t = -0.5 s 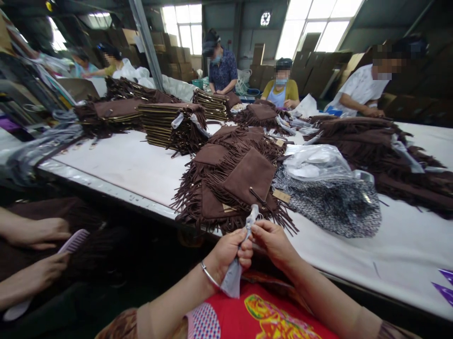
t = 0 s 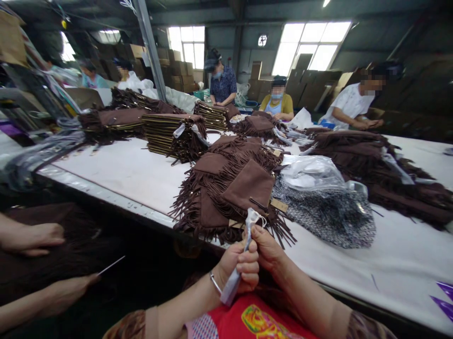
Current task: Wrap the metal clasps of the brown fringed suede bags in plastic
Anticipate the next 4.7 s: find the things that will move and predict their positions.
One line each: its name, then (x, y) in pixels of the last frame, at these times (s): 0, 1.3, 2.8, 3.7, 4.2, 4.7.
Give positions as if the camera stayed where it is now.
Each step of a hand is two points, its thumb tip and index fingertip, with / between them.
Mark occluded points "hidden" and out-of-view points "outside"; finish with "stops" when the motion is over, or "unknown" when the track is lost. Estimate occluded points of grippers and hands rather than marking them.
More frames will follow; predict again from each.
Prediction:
clear plastic sleeve: (243, 248) (260, 234) hidden hidden hidden hidden
clear plastic sleeve: hidden hidden hidden (302, 185) (283, 249) (280, 251)
left hand: (253, 242)/(251, 249) (269, 246)/(270, 253) (269, 227)/(265, 229) (266, 227)/(263, 229) (267, 224)/(263, 225) (266, 223)/(261, 225)
right hand: (250, 228)/(249, 236) (272, 216)/(273, 219) (309, 175)/(306, 177) (302, 184)/(299, 186) (289, 254)/(291, 260) (285, 257)/(287, 262)

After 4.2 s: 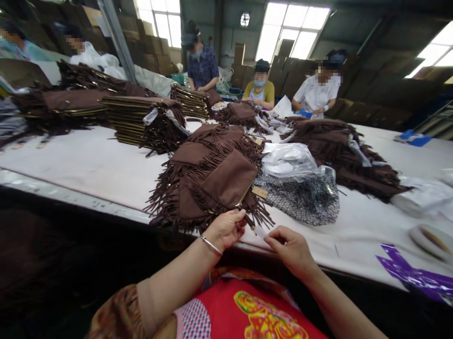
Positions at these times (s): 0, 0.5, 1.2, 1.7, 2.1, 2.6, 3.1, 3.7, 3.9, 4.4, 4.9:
brown fringed suede bag: (229, 181) (229, 181) (229, 182) (228, 182) (228, 183) (228, 183) (229, 183) (228, 182) (228, 183) (224, 187) (223, 187)
clear plastic sleeve: (261, 234) (258, 235) (256, 231) (247, 223) (246, 225) (245, 224) (245, 227) (243, 224) (237, 225) (213, 226) (213, 229)
left hand: (247, 211)/(242, 213) (245, 211)/(240, 213) (247, 213)/(241, 215) (238, 218)/(239, 217) (241, 213)/(241, 217) (239, 214)/(239, 217) (239, 217)/(239, 217) (242, 207)/(243, 213) (237, 210)/(237, 216) (217, 221)/(218, 230) (217, 226)/(217, 233)
right hand: (267, 238)/(268, 243) (263, 241)/(265, 245) (258, 233)/(261, 236) (247, 219)/(249, 220) (242, 211)/(244, 215) (239, 210)/(242, 216) (241, 209)/(242, 215) (242, 205)/(241, 214) (245, 212)/(242, 213) (226, 223)/(215, 224) (222, 220)/(218, 224)

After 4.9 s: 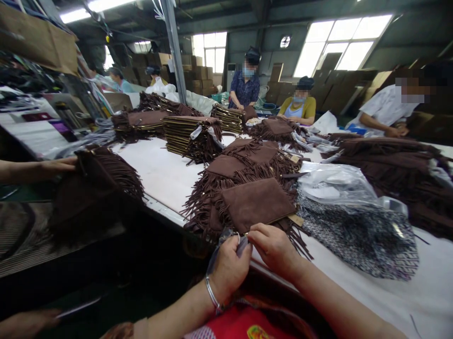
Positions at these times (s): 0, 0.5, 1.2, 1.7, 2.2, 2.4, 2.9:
clear plastic sleeve: (243, 246) (244, 246) (251, 253) (249, 249) (250, 249) stops
left hand: (247, 244)/(246, 252) (247, 248)/(244, 253) (251, 251)/(247, 248) (244, 250)/(246, 247) (251, 249)/(247, 254) (253, 249)/(250, 264) (254, 247)/(253, 261)
right hand: (253, 239)/(248, 242) (250, 240)/(247, 242) (254, 243)/(250, 245) (251, 242)/(248, 245) (252, 244)/(251, 246) (253, 249)/(254, 251) (262, 264)/(251, 254)

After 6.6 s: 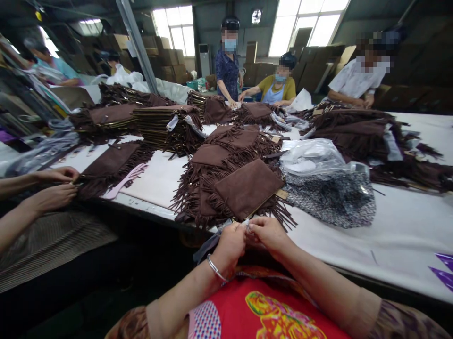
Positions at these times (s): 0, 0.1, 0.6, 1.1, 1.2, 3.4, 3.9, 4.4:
brown fringed suede bag: hidden hidden hidden hidden hidden (258, 139) (248, 93) (260, 196)
left hand: (248, 222)/(246, 233) (248, 223)/(247, 232) (247, 226)/(247, 235) (251, 228)/(253, 241) (251, 225)/(254, 239) (261, 137)/(255, 137) (236, 62)/(236, 69) (235, 206)/(243, 206)
right hand: (249, 228)/(246, 229) (249, 229)/(246, 229) (248, 228)/(246, 228) (247, 226)/(254, 236) (248, 225)/(256, 233) unknown

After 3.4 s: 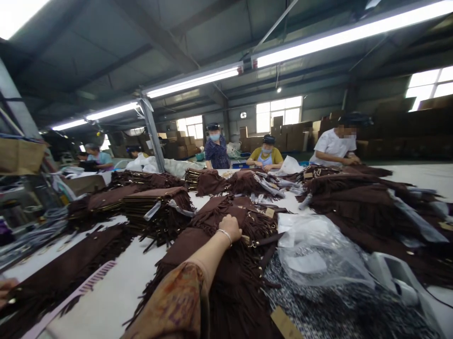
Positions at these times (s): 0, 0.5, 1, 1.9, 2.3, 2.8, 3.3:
brown fringed suede bag: (244, 226) (213, 195) outside outside (211, 304) stops
left hand: (247, 223)/(241, 224) (196, 173)/(199, 176) outside outside (195, 289)/(191, 274) outside outside

